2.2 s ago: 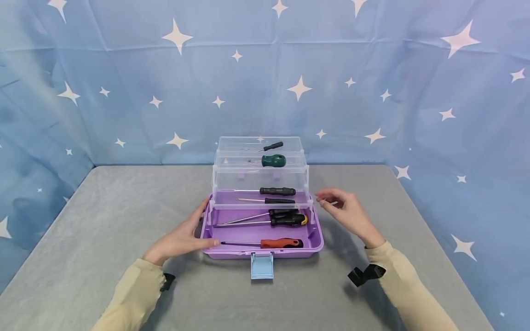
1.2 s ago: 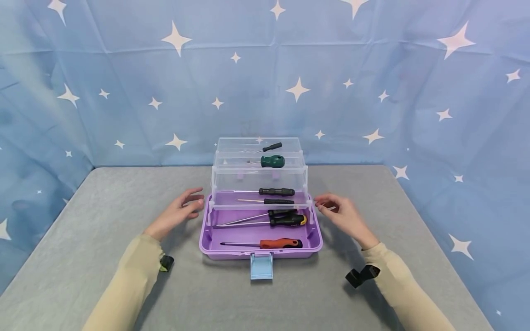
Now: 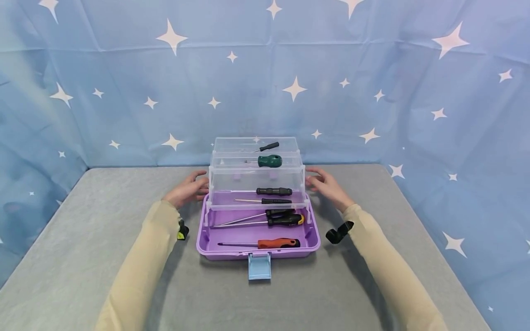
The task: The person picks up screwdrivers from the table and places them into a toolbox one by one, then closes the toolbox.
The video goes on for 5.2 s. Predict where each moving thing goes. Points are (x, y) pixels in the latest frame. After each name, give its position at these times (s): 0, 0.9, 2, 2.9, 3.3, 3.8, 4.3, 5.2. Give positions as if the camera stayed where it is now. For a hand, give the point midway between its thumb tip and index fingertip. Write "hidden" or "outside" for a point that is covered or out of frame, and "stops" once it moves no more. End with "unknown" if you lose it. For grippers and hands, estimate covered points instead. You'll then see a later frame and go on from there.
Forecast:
purple toolbox with clear lid: (258, 205) (258, 205) (259, 201) (259, 201) (258, 203) (258, 210) (260, 216) (260, 218)
left hand: (213, 175) (216, 172) (212, 161) (206, 148) (208, 154) (202, 172) (211, 207) (213, 224)
right hand: (313, 174) (305, 167) (310, 157) (320, 149) (320, 150) (324, 169) (320, 206) (318, 221)

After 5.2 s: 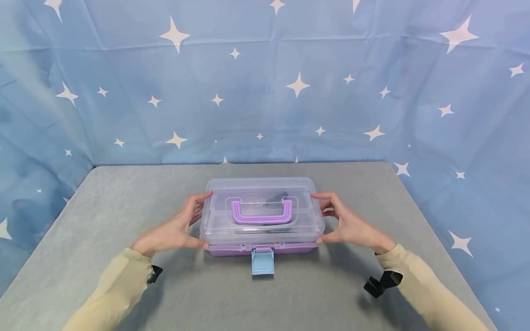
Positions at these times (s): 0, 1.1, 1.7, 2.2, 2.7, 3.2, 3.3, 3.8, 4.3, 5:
left hand: (216, 222) (221, 209) stops
right hand: (321, 219) (331, 225) (324, 259) (306, 271) (286, 270) (285, 274) (285, 274) (282, 265) (280, 254) (274, 251)

